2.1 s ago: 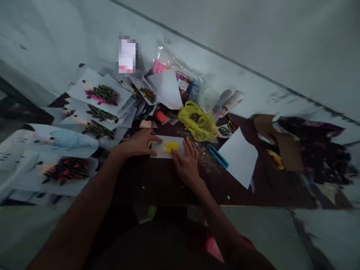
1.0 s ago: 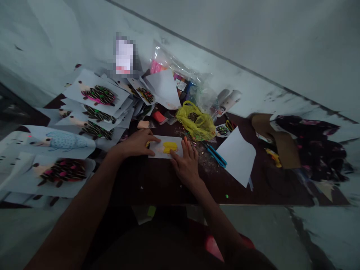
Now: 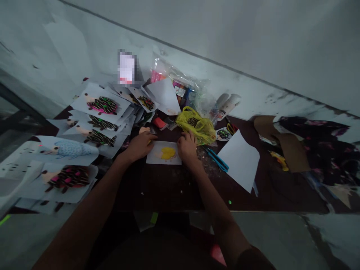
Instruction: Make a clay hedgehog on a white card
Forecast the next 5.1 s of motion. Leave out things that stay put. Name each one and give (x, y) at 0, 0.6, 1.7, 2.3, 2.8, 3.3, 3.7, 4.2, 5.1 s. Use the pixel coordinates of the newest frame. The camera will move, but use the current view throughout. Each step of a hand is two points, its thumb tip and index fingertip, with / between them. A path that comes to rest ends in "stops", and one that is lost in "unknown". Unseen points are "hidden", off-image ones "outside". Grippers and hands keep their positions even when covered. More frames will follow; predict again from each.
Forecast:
yellow clay lump in clear wrapper: (149, 143) (159, 136) (167, 137) (164, 137) (163, 138) (163, 136) (163, 138) (165, 137) (166, 142)
left hand: (153, 142)/(157, 138) (165, 121)/(166, 127) (169, 138)/(167, 136) (166, 138)/(165, 135) (167, 139)/(165, 137) (166, 136)/(165, 134) (166, 138)/(165, 136) (170, 139)/(166, 138) (169, 139)/(166, 142)
right hand: (179, 141)/(177, 140) (169, 137)/(167, 140) (172, 139)/(169, 134) (167, 140)/(165, 135) (164, 143)/(164, 137) (169, 138)/(164, 136) (165, 140)/(164, 137) (167, 140)/(166, 136) (164, 142)/(166, 144)

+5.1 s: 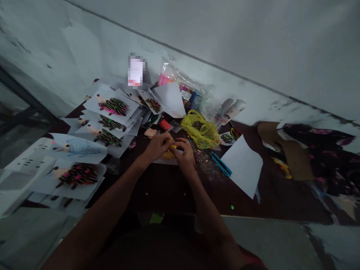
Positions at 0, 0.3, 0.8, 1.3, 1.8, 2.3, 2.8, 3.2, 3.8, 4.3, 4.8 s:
yellow clay lump in clear wrapper: (171, 145) (175, 144) (160, 138) hidden hidden hidden hidden hidden hidden hidden hidden
left hand: (174, 142)/(172, 145) (177, 139)/(175, 142) (164, 130)/(165, 134) (165, 138)/(166, 138) (166, 157)/(173, 148) (166, 158)/(169, 151) (166, 158)/(169, 152) (167, 158)/(172, 147) (166, 159)/(171, 149) stops
right hand: (170, 145)/(171, 146) (176, 144)/(175, 146) (181, 150)/(177, 148) (182, 156)/(180, 156) (175, 155)/(171, 157) (174, 161)/(171, 160) (174, 164)/(172, 159) (174, 164)/(171, 158) (177, 163)/(175, 157) (176, 165)/(174, 159) (179, 161)/(177, 154)

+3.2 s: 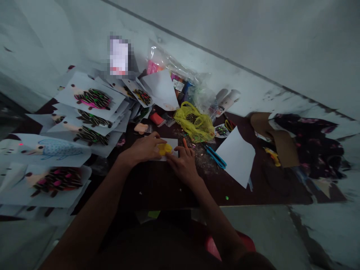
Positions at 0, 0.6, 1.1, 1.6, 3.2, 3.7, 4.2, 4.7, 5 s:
left hand: (160, 154)/(166, 143) (159, 155)/(165, 144) (159, 155)/(164, 145) (160, 155)/(164, 145) (161, 155)/(164, 145) (160, 156)/(164, 146) (158, 130)/(166, 127) (163, 131)/(169, 130) (163, 133)/(162, 131)
right hand: (168, 160)/(165, 154) (172, 158)/(169, 153) (171, 161)/(168, 155) (173, 157)/(171, 150) (166, 159)/(164, 150) (172, 159)/(170, 151) (168, 148)/(165, 144) (159, 138)/(163, 137) (165, 137)/(170, 138)

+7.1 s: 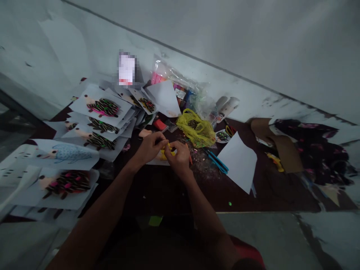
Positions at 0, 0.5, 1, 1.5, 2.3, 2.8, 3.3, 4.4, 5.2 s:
yellow clay lump in clear wrapper: (169, 149) (166, 144) (166, 144) (168, 141) (171, 139) (169, 145) (170, 145) (169, 145) (166, 140)
left hand: (168, 140)/(164, 144) (168, 140)/(163, 142) (168, 142)/(166, 139) (168, 139)/(168, 138) (169, 140)/(166, 140) (169, 143)/(167, 143) (169, 142)/(167, 142) (169, 141)/(164, 142) (166, 139)/(160, 139)
right hand: (167, 145)/(167, 151) (169, 145)/(169, 148) (165, 148)/(169, 143) (170, 144)/(172, 145) (172, 143)/(169, 144) (174, 142)/(171, 145) (173, 142)/(173, 144) (165, 148)/(169, 145) (178, 144)/(178, 146)

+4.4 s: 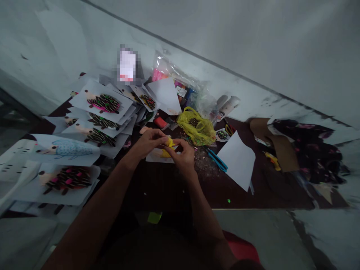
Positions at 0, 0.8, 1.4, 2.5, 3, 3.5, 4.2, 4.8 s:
yellow clay lump in clear wrapper: (170, 143) (167, 138) (152, 128) (157, 134) stops
left hand: (171, 139)/(165, 139) (168, 136)/(161, 137) (152, 123)/(155, 124) (155, 130)/(157, 129) stops
right hand: (166, 145)/(170, 143) (179, 142)/(179, 144) (172, 147)/(173, 149) (170, 158)/(169, 150) (165, 158)/(164, 153) (163, 157)/(163, 148) (164, 157)/(162, 149) (168, 160)/(166, 153)

